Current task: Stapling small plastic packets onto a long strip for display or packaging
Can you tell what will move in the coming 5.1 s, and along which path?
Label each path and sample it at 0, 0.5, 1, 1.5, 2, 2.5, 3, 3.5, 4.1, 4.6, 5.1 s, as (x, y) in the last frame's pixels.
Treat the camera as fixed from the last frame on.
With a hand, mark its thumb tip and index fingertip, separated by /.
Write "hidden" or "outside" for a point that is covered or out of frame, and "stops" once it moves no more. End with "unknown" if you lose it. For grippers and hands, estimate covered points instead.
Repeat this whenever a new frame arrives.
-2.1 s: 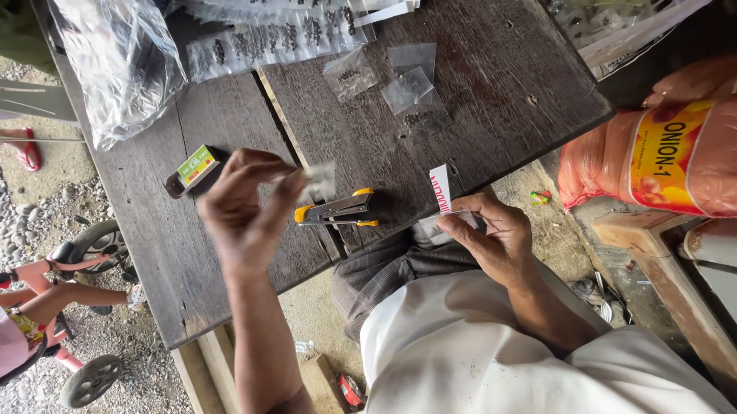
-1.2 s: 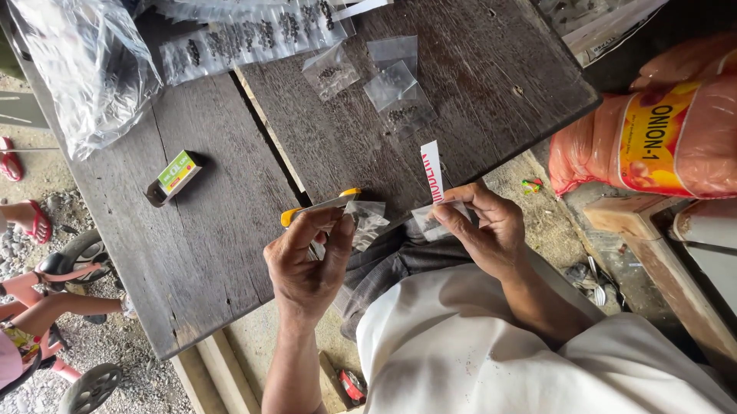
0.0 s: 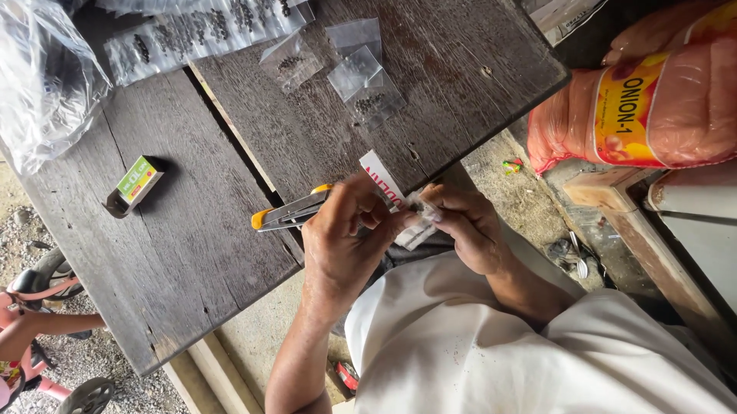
metal stapler with yellow tips: (295, 210) (295, 210) (295, 210) (295, 210) (291, 205) (364, 207) (363, 209) (357, 209) (358, 218) (275, 192) (266, 198)
white paper strip with red lettering and stapled packets: (403, 210) (404, 227) (404, 218) (403, 215) (408, 201) (402, 207) (397, 216) (394, 216) (393, 213) (400, 211) (463, 169)
small clear packet of peppercorns: (417, 215) (407, 232) (410, 232) (401, 231) (401, 215) (402, 218) (397, 224) (399, 221) (404, 222) (395, 224) hidden
left hand: (411, 215)/(372, 189) (415, 235)/(394, 236) (405, 223)/(400, 224) (338, 228)/(323, 198) (305, 220)/(286, 184) (371, 227)/(356, 184) (369, 226)/(357, 190) (365, 225)/(356, 198) (370, 228)/(361, 208) (287, 209)/(265, 173) (344, 110)/(327, 95)
right hand: (431, 213)/(417, 219) (419, 223)/(406, 220) (417, 215)/(410, 218) (421, 212)/(414, 208) (425, 199)/(417, 193) (415, 203)/(405, 203) (409, 209)/(400, 209) (405, 230)/(402, 183) (396, 228)/(393, 192) (408, 218)/(410, 199) (470, 170)/(468, 155)

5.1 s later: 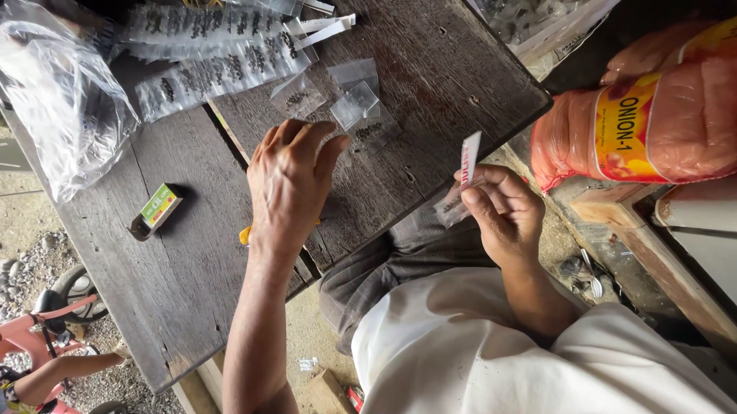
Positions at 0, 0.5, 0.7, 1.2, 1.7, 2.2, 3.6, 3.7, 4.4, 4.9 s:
metal stapler with yellow tips: (276, 223) (276, 223) (276, 223) (276, 223) (276, 223) (276, 223) (356, 228) (359, 228) (358, 233) (376, 238)
white paper strip with red lettering and stapled packets: (463, 191) (455, 196) (454, 193) (418, 226) (410, 225) (401, 230) (396, 230) (395, 232) (397, 246) (408, 250)
small clear packet of peppercorns: (363, 115) (371, 129) (369, 182) (370, 222) (406, 246) (408, 237) (400, 237) (400, 238) (398, 250) hidden
left hand: (349, 140)/(334, 127) (360, 145)/(350, 143) (357, 198)/(343, 199) (356, 233)/(354, 212) (398, 249)/(394, 233) (396, 227)/(389, 229) (377, 253)/(358, 202) (379, 250)/(361, 202) (371, 243)/(368, 216) (392, 247)/(381, 225)
right hand: (469, 191)/(467, 178) (458, 193)/(458, 187) (457, 193)/(454, 183) (427, 224)/(419, 221) (426, 219)/(417, 218) (421, 224)/(399, 221) (413, 230)/(404, 222) (412, 232)/(403, 224) (409, 243)/(404, 225) (400, 248)/(398, 215)

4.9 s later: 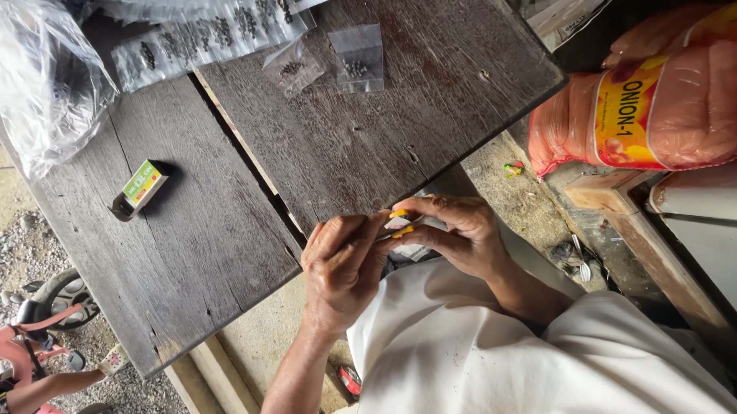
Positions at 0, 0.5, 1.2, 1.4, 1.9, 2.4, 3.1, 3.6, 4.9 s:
metal stapler with yellow tips: (383, 229) (308, 196) (284, 209) stops
white paper strip with red lettering and stapled packets: (410, 239) (423, 220) (422, 210) (418, 211) (408, 221) (407, 215) (423, 220) (419, 214) (402, 227)
small clear packet of peppercorns: (357, 59) (357, 59) (365, 85) (377, 124) (386, 163) (380, 219) (395, 225) (392, 278) (405, 238)
left hand: (394, 237)/(384, 214) (327, 208)/(306, 166) (366, 85)/(349, 66) (375, 103)/(362, 94) (375, 141)/(372, 136) (421, 217)/(400, 194) (398, 232)/(402, 214) (376, 261)/(385, 254) (371, 226)/(358, 198)
right hand: (402, 238)/(401, 203) (423, 215)/(425, 199) (424, 208)/(429, 205) (420, 209)/(425, 205) (418, 227)/(416, 219) (421, 224)/(419, 215) (418, 230)/(422, 220) (427, 205)/(416, 206) (421, 216)/(409, 209)

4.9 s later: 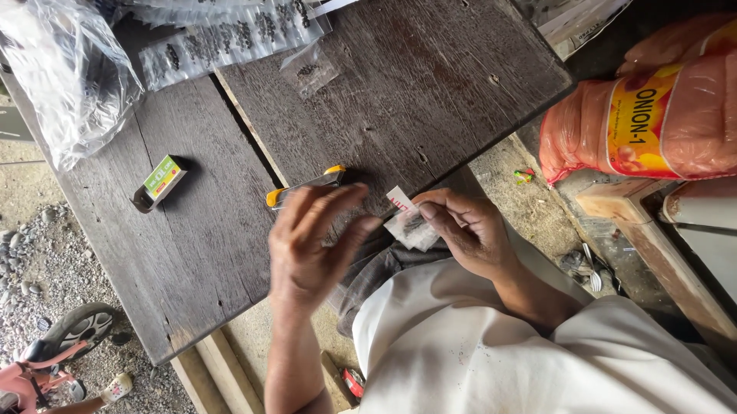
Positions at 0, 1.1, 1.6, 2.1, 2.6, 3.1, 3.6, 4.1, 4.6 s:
metal stapler with yellow tips: (307, 189) (373, 210) (372, 210) (378, 226) (307, 202) (281, 208) stops
white paper strip with red lettering and stapled packets: (409, 221) (403, 221) (407, 226) (414, 235) (416, 223) (424, 212) (422, 211) (420, 208) (430, 202)
small clear packet of peppercorns: (309, 69) (309, 69) (309, 69) (309, 69) (309, 69) (309, 69) (306, 69) (311, 83) (354, 147)
left hand: (378, 217)/(365, 189) (392, 230)/(378, 183) (386, 225)/(376, 191) (397, 237)/(387, 209) (333, 219)/(317, 186) (357, 128)/(356, 126) (293, 89)/(275, 82) (310, 75)/(297, 66) (347, 152)/(340, 143)
right hand: (427, 210)/(416, 203) (416, 210)/(404, 203) (414, 212)/(402, 203) (405, 234)/(400, 201) (413, 230)/(415, 206) (434, 214)/(439, 198) (428, 211)/(433, 198) (427, 207)/(432, 196) (436, 190)/(429, 183)

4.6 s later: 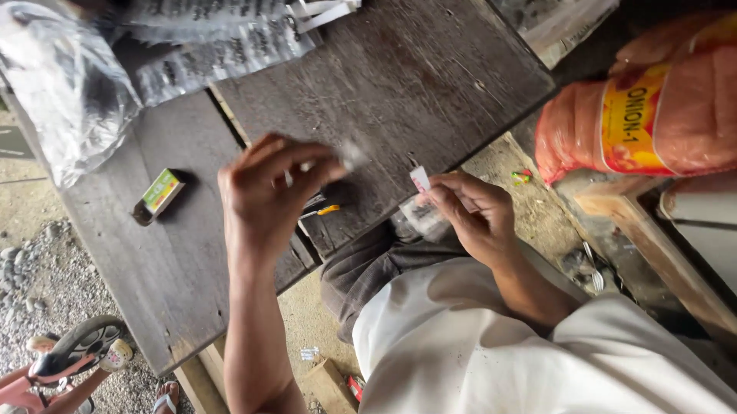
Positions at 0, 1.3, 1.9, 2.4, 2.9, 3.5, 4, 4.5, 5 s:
metal stapler with yellow tips: (313, 204) (313, 204) (313, 204) (309, 201) (370, 214) (367, 215) (365, 217) (363, 217) (364, 224)
white paper strip with red lettering and stapled packets: (425, 207) (419, 226) (415, 227) (411, 220) (407, 226) (402, 227) (402, 229) (400, 227) (401, 234)
small clear packet of peppercorns: (348, 156) (416, 227) (414, 230) (406, 223) (405, 228) (402, 233) (402, 234) (401, 233) hidden
left hand: (341, 161)/(333, 153) (412, 219)/(408, 214) (396, 223)/(394, 211) (318, 220)/(301, 187) (376, 238)/(366, 194) (375, 231)/(366, 197) (373, 231)/(365, 196) (374, 229)/(364, 196) (371, 236)/(363, 205)
right hand: (430, 195)/(424, 188) (425, 219)/(417, 210) (425, 218)/(413, 209) (427, 209)/(414, 204) (415, 216)/(402, 211) (412, 221)/(411, 207) (412, 223)/(411, 210) (410, 223)/(409, 210) (408, 229)/(403, 218)

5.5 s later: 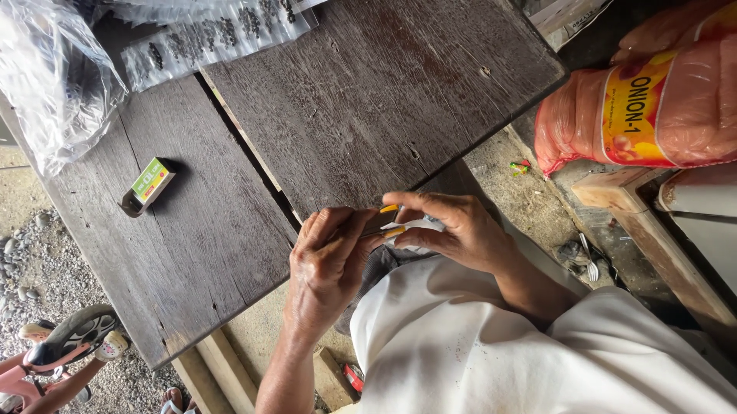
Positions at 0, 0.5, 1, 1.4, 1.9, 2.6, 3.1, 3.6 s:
metal stapler with yellow tips: (373, 224) (359, 224) (304, 183) stops
white paper strip with red lettering and stapled packets: (417, 233) (405, 234) (459, 140) (427, 156) (432, 141) (575, 24) outside outside
small clear packet of peppercorns: hidden hidden (461, 114) (434, 48) (474, 25) outside outside hidden
left hand: (378, 233)/(374, 210) (351, 251)/(334, 219) (308, 254)/(273, 215) (418, 268)/(402, 181) (353, 317)/(348, 252) (393, 253)/(394, 232) (394, 289)/(406, 253) (398, 265)/(413, 241)
right hand: (399, 242)/(389, 194) (407, 240)/(398, 204) (480, 78)/(480, 74) outside (486, 7)/(493, 8) outside outside outside

